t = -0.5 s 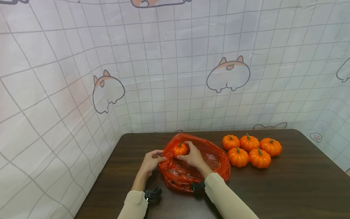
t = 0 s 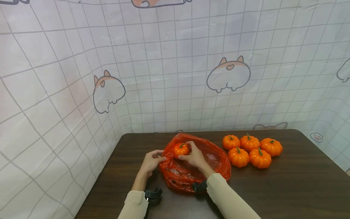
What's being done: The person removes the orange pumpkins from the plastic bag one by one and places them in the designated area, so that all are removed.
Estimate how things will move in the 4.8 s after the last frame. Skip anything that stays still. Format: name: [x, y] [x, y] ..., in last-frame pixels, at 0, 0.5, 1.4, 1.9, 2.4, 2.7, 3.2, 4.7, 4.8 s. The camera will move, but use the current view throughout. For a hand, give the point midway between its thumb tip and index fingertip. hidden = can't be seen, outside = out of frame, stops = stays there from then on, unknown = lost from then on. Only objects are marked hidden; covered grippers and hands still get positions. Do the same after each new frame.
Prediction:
small orange pumpkin: [182, 151] [184, 152] [191, 152] [195, 152] [201, 153] [203, 152] [208, 148] [234, 150] [235, 152]
right hand: [181, 148] [184, 148] [190, 149] [195, 149] [200, 150] [202, 149] [208, 145] [233, 146] [234, 147]

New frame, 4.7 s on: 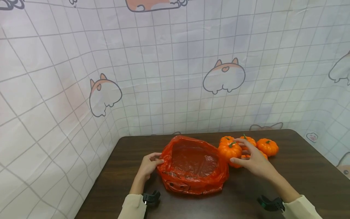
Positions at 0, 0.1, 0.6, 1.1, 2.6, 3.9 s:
small orange pumpkin: [230, 151] [232, 153] [236, 157] [240, 163] [248, 176] [251, 173]
right hand: [229, 147] [231, 148] [235, 154] [239, 159] [247, 173] [250, 170]

